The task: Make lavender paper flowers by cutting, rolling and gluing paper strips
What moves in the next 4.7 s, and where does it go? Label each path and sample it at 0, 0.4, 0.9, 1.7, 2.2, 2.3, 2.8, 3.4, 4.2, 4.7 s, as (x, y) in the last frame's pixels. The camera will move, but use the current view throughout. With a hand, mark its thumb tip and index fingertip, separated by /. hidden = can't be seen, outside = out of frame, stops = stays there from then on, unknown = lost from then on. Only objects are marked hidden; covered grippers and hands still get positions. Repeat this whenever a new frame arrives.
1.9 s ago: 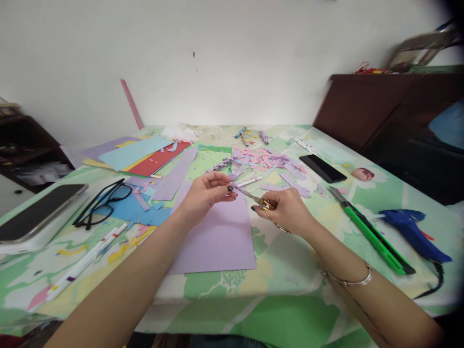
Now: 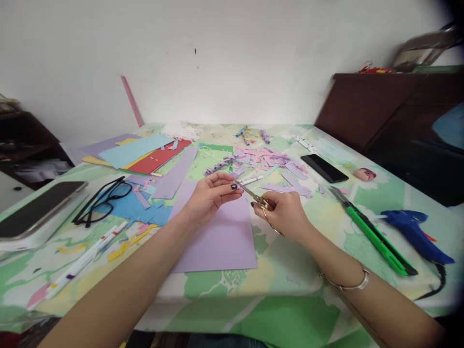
small lavender paper piece: (238, 184) (238, 184) (238, 186) (238, 186) (239, 187) (239, 187) (238, 187) (237, 186) (240, 189) (252, 200)
left hand: (237, 187)/(232, 180) (238, 188)/(233, 180) (240, 189)/(234, 181) (241, 187)/(233, 179) (241, 187)/(233, 179) (241, 188)/(233, 180) (239, 188)/(233, 180) (237, 187)/(232, 179) (241, 190)/(233, 181) (252, 199)/(246, 189)
right hand: (258, 206)/(271, 214) (257, 206)/(269, 213) (257, 206)/(269, 213) (258, 206)/(269, 213) (257, 206)/(268, 212) (257, 206)/(268, 211) (258, 206)/(267, 212) (258, 206)/(267, 213) (268, 207)/(269, 211) (253, 199)/(255, 203)

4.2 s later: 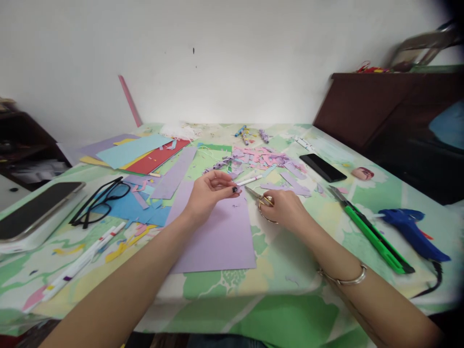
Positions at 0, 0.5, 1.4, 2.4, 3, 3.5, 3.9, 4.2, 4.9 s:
small lavender paper piece: (239, 189) (251, 199) (250, 199) (249, 200) (247, 199) (248, 200) (247, 199) (242, 198) (217, 185)
left hand: (240, 190)/(232, 181) (251, 199)/(245, 189) (251, 199)/(244, 188) (252, 201)/(247, 190) (251, 200)/(244, 189) (250, 204)/(244, 190) (248, 201)/(242, 187) (243, 198)/(236, 188) (211, 189)/(213, 187)
right hand: (267, 207)/(268, 210) (252, 199)/(254, 203) (251, 200)/(252, 206) (250, 199)/(254, 206) (251, 202)/(251, 204) (252, 202)/(251, 205) (253, 199)/(251, 202) (257, 202)/(252, 202) (268, 192)/(266, 195)

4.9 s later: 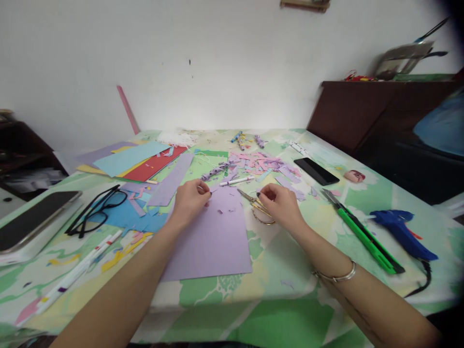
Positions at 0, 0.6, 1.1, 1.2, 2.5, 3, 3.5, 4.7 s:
lavender paper strip: (228, 179) (228, 179) (228, 179) (228, 179) hidden (216, 175) (240, 188) (248, 190)
right hand: (263, 196)/(261, 200) (261, 198)/(258, 199) (259, 201)/(255, 202) (258, 201)/(254, 203) (256, 205)/(252, 208) (256, 206)/(250, 207) (244, 214)/(234, 206) (251, 203)/(255, 200)

